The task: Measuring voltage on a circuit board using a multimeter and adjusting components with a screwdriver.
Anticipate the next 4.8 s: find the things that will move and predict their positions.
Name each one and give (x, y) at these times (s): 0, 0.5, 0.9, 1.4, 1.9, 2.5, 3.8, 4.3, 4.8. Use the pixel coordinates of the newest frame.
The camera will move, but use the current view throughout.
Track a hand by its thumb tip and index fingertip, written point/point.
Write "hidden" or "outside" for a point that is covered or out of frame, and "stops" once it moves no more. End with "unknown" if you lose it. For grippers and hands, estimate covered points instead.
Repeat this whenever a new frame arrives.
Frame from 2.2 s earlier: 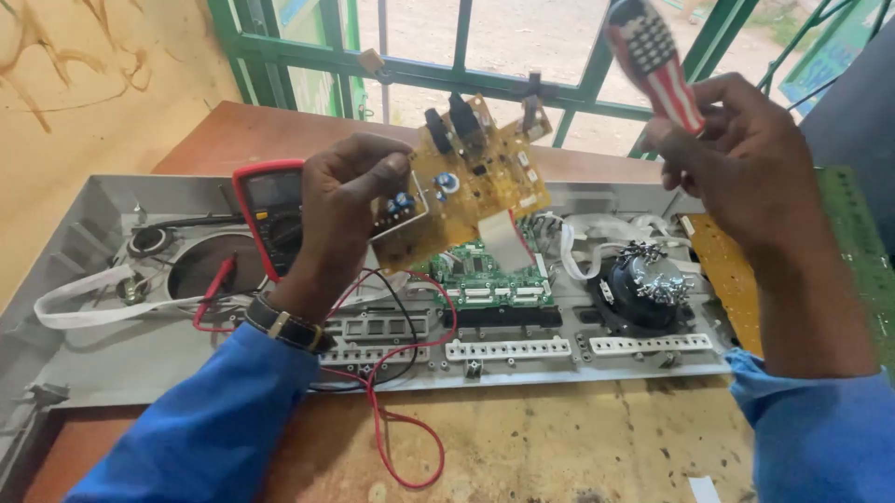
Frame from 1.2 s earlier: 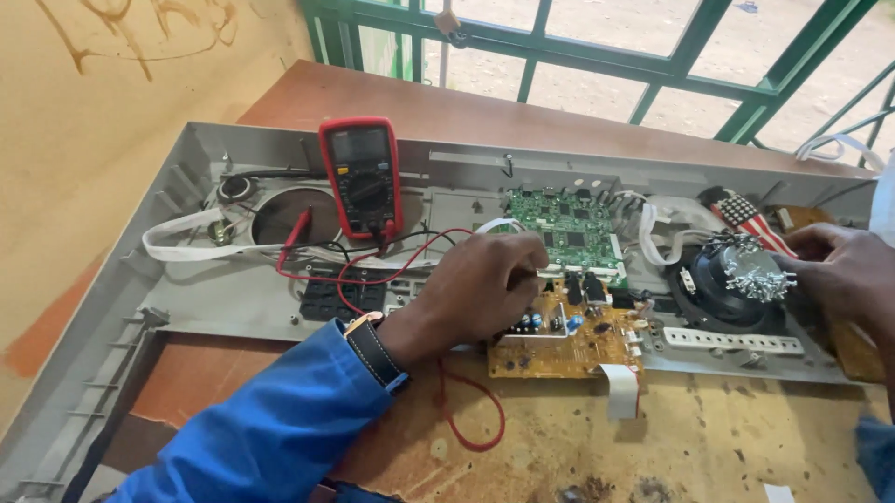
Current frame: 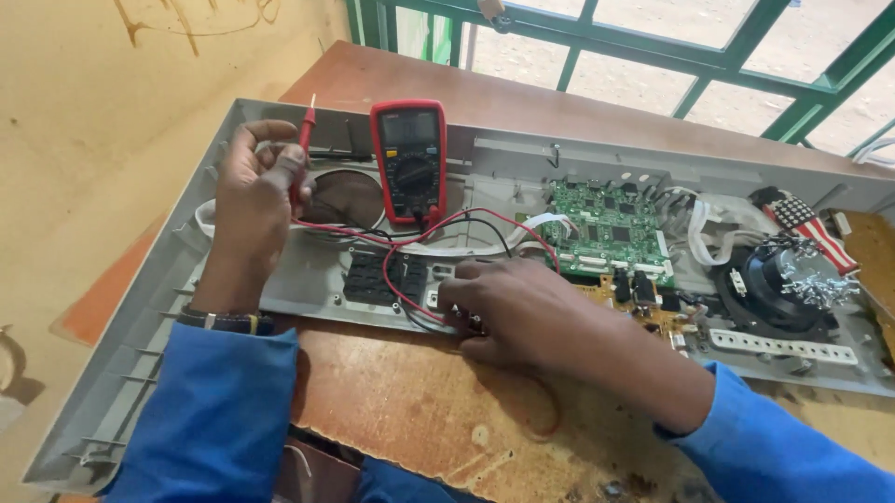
red multimeter probe with lead: (305, 142) (307, 130) (331, 139) (293, 126) (289, 168) hidden hidden (295, 32) (608, 203)
black multimeter probe with lead: (333, 155) (333, 155) (333, 155) (333, 155) (333, 155) (333, 155) (330, 157) (399, 95) (665, 240)
left hand: (296, 151)/(293, 128) (306, 146)/(295, 119) (324, 164)/(324, 131) (291, 151)/(277, 130) (295, 194)/(316, 178) (301, 206)/(318, 186) (289, 169)/(295, 166) (352, 123)/(351, 120) (635, 265)/(635, 234)
right hand: (469, 355)/(465, 321) (513, 275)/(493, 252) (726, 270)/(740, 248) (810, 204)/(818, 198) unknown

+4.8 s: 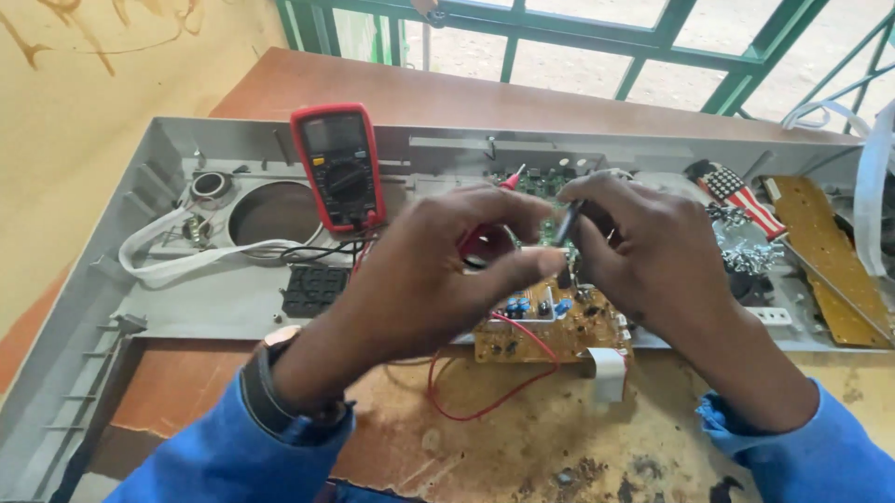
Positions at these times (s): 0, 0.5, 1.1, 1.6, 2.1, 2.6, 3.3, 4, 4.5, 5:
red multimeter probe with lead: (501, 196) (506, 218) (505, 260) (502, 252) (499, 249) (497, 241) (492, 238) (497, 241) (491, 234) (275, 140)
black multimeter probe with lead: (566, 226) (670, 252) (600, 290) (603, 291) (597, 301) (590, 293) (600, 288) (604, 281) (598, 282) (590, 262)
left hand: (541, 254)/(545, 222) (515, 216)/(542, 214) (532, 275)/(544, 262) (528, 270)/(536, 254) (521, 260)/(531, 254) (521, 252)/(530, 250) (513, 250)/(506, 258) (516, 259)/(511, 264) (508, 240)/(506, 246) (327, 155)/(317, 149)
right hand: (571, 222)/(566, 202) (657, 251)/(646, 226) (576, 300)/(572, 273) (579, 304)/(575, 282) (573, 310)/(569, 286) (569, 307)/(564, 278) (583, 305)/(570, 288) (591, 287)/(584, 289) (578, 289)/(567, 291) (588, 264)/(575, 252)

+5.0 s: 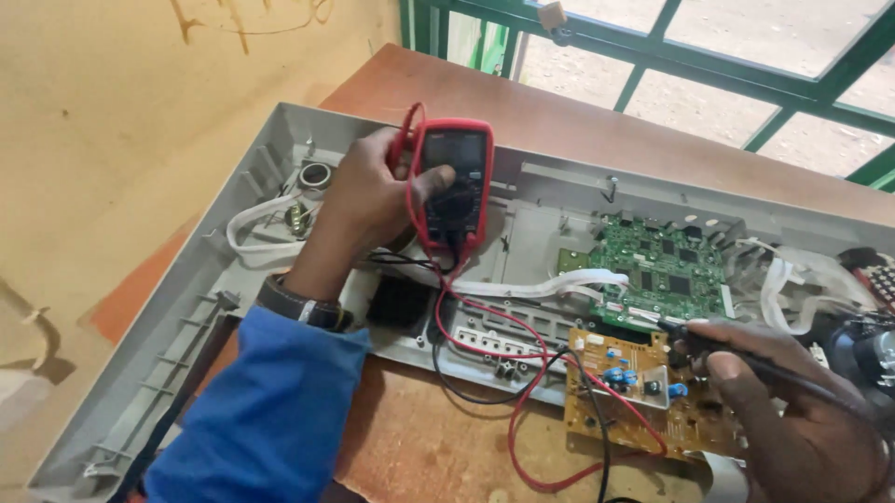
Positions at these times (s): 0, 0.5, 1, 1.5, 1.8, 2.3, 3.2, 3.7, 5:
red multimeter probe with lead: (399, 148) (398, 151) (337, 101) (611, 269) (616, 302) (621, 315) (622, 316) (619, 314) (627, 313)
black multimeter probe with lead: (734, 355) (637, 291) (725, 309) (761, 363) (734, 373) (728, 376) (734, 369) (726, 369) (726, 366)
left hand: (447, 172)/(436, 162) (440, 176)/(435, 172) (392, 102)/(408, 111) (655, 286)/(658, 301) (651, 336)/(655, 330) (653, 347)/(645, 338) (652, 349)/(644, 340) (649, 350)/(643, 340) (658, 345)/(646, 339)
right hand: (721, 350)/(701, 328) (628, 299)/(605, 267) (726, 313)/(699, 295) (735, 350)/(714, 352) (708, 366)/(692, 367) (700, 366)/(683, 369) (696, 358)/(678, 367) (695, 359)/(677, 366) (692, 359)/(668, 362)

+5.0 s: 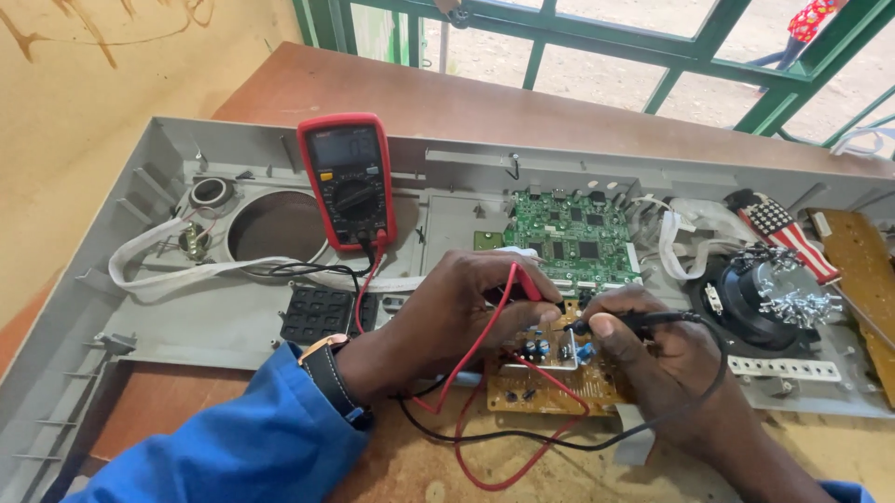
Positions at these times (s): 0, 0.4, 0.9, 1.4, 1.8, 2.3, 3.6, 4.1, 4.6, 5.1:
red multimeter probe with lead: (530, 286) (537, 276) (551, 263) (548, 256) (549, 255) (553, 265) (559, 278) (561, 275) (560, 278) (561, 284)
black multimeter probe with lead: (633, 320) (630, 322) (633, 324) (703, 301) (714, 308) (718, 335) (658, 370) stops
left hand: (560, 312)/(551, 308) (563, 299)/(552, 309) (575, 284)/(558, 298) (579, 276)/(571, 283) (577, 277)/(578, 279) (592, 284)/(583, 287) (590, 298)/(584, 308) stops
right hand: (602, 319)/(586, 325) (604, 318)/(585, 325) (603, 322)/(577, 321) (673, 292)/(634, 298) (699, 295)/(670, 299) (694, 322)/(681, 322) (630, 374)/(621, 347) (625, 375)/(616, 346) stops

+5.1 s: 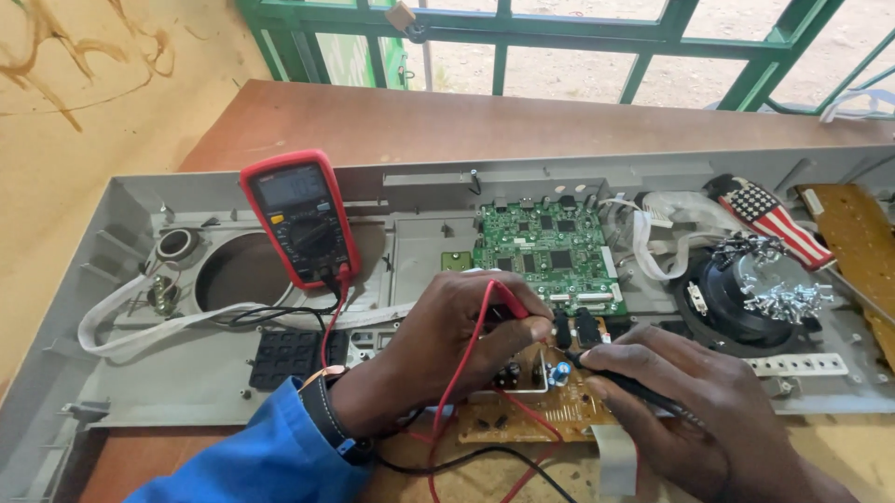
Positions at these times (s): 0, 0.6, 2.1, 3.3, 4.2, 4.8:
red multimeter probe with lead: (515, 305) (514, 303) (530, 316) (530, 315) (563, 363) (578, 351)
black multimeter probe with lead: (632, 386) (676, 360) (654, 392) (661, 382) (731, 391) (699, 392)
left hand: (551, 322)/(545, 332) (556, 321)/(553, 321) (562, 332)/(558, 338) (559, 330)/(558, 335) (596, 387)/(602, 372) (610, 369)/(613, 365)
right hand: (597, 391)/(585, 364) (647, 361)/(620, 342) (628, 396)/(617, 370) (631, 384)/(617, 363) (695, 372)/(682, 366) (664, 382)/(653, 377)

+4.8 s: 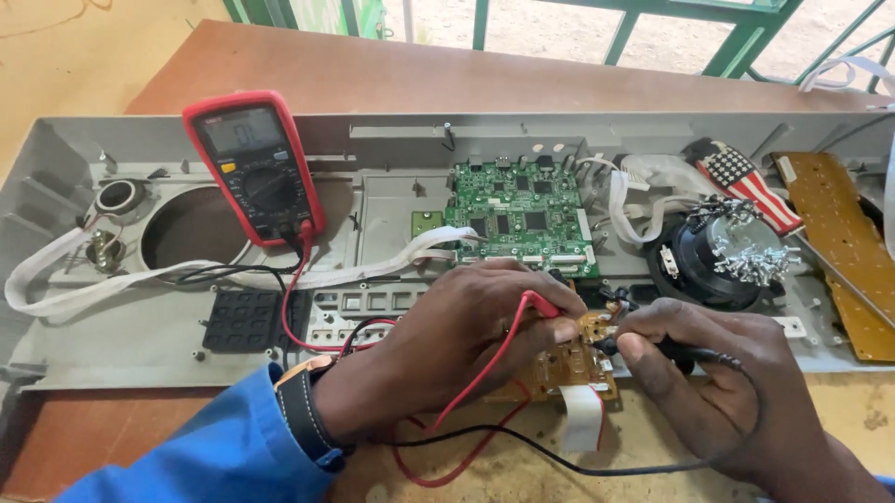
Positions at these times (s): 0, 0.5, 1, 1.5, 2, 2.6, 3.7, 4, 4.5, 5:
red multimeter probe with lead: (547, 309) (548, 312) (547, 310) (543, 312) (543, 317) (542, 317) (541, 325) (542, 323) (543, 325) (515, 282)
black multimeter probe with lead: (664, 351) (660, 344) (657, 338) (689, 325) (670, 332) (660, 330) (672, 341) (669, 340) (670, 340) (707, 310)
left hand: (577, 326)/(580, 324) (573, 329)/(583, 324) (571, 326)/(583, 325) (569, 323)/(585, 313) (570, 334)/(582, 328) (569, 332)/(582, 330) (570, 342)/(580, 341) (572, 342)/(583, 342) (575, 341)/(585, 342) (552, 297)/(562, 296)
right hand: (630, 341)/(620, 337) (627, 334)/(616, 336) (625, 329)/(616, 336) (658, 305)/(651, 318) (637, 318)/(632, 323) (626, 323)/(620, 325) (636, 326)/(636, 344) (631, 324)/(634, 345) (634, 324)/(635, 346) (702, 289)/(681, 289)

